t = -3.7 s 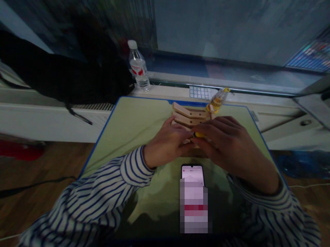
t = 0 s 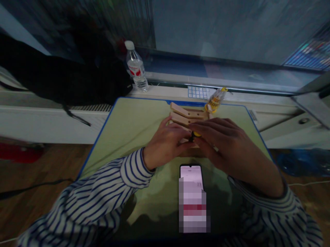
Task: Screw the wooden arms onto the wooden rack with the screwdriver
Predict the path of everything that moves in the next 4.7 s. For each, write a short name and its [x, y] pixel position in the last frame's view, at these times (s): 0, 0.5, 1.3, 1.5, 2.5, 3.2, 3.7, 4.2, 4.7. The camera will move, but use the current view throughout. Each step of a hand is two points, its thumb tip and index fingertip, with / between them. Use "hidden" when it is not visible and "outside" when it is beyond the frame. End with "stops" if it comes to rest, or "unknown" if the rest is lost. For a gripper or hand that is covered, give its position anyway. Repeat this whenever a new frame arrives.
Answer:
left hand: [197, 144]/[193, 141] [194, 143]/[194, 142] [182, 140]/[190, 133] [178, 149]/[190, 137] [184, 144]/[190, 134] [196, 143]/[193, 138] [197, 143]/[192, 138] [198, 142]/[194, 136] [197, 142]/[193, 138]
right hand: [197, 142]/[186, 128] [196, 138]/[190, 129] [202, 141]/[191, 129] [208, 140]/[196, 128] [199, 138]/[195, 129] [199, 138]/[189, 132] [198, 136]/[193, 132] [196, 137]/[191, 131] [200, 138]/[191, 132]

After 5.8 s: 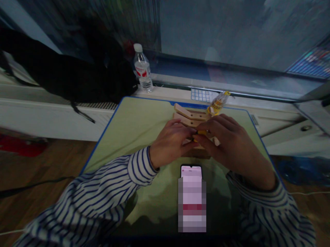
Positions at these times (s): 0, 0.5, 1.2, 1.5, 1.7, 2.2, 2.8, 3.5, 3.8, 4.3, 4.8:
left hand: [201, 143]/[196, 138] [199, 143]/[198, 138] [197, 144]/[203, 142] [199, 144]/[199, 139] [199, 144]/[198, 139] [196, 142]/[199, 140] [200, 146]/[198, 140] [197, 144]/[197, 139] [196, 142]/[201, 140] [197, 144]/[197, 139] [196, 144]/[197, 139]
right hand: [197, 139]/[197, 132] [202, 140]/[194, 132] [194, 140]/[197, 134] [195, 141]/[196, 132] [201, 141]/[191, 126] [199, 139]/[194, 132] [195, 140]/[193, 130] [202, 140]/[193, 132] [200, 138]/[199, 134] [197, 140]/[193, 129] [200, 141]/[191, 133]

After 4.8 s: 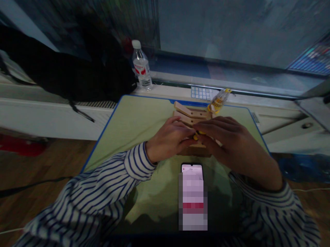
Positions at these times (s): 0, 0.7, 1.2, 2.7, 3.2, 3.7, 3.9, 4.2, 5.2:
right hand: [201, 139]/[192, 131] [195, 139]/[195, 131] [198, 142]/[193, 127] [199, 139]/[193, 125] [199, 137]/[195, 129] [195, 136]/[201, 131] [194, 137]/[198, 130] [198, 139]/[191, 125] [195, 135]/[201, 132]

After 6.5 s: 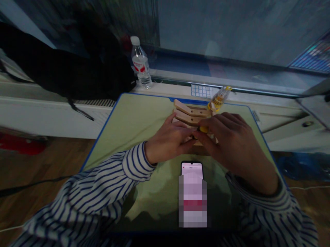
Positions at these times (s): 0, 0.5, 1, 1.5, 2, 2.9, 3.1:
left hand: [199, 142]/[202, 136] [199, 141]/[198, 135] [200, 142]/[202, 137] [201, 143]/[206, 136] [201, 143]/[201, 135] [196, 145]/[194, 135] [192, 160]/[183, 152]
right hand: [196, 134]/[200, 128] [196, 135]/[196, 125] [196, 135]/[198, 131] [192, 134]/[199, 128] [196, 137]/[194, 124] [198, 136]/[194, 127] [199, 136]/[195, 128]

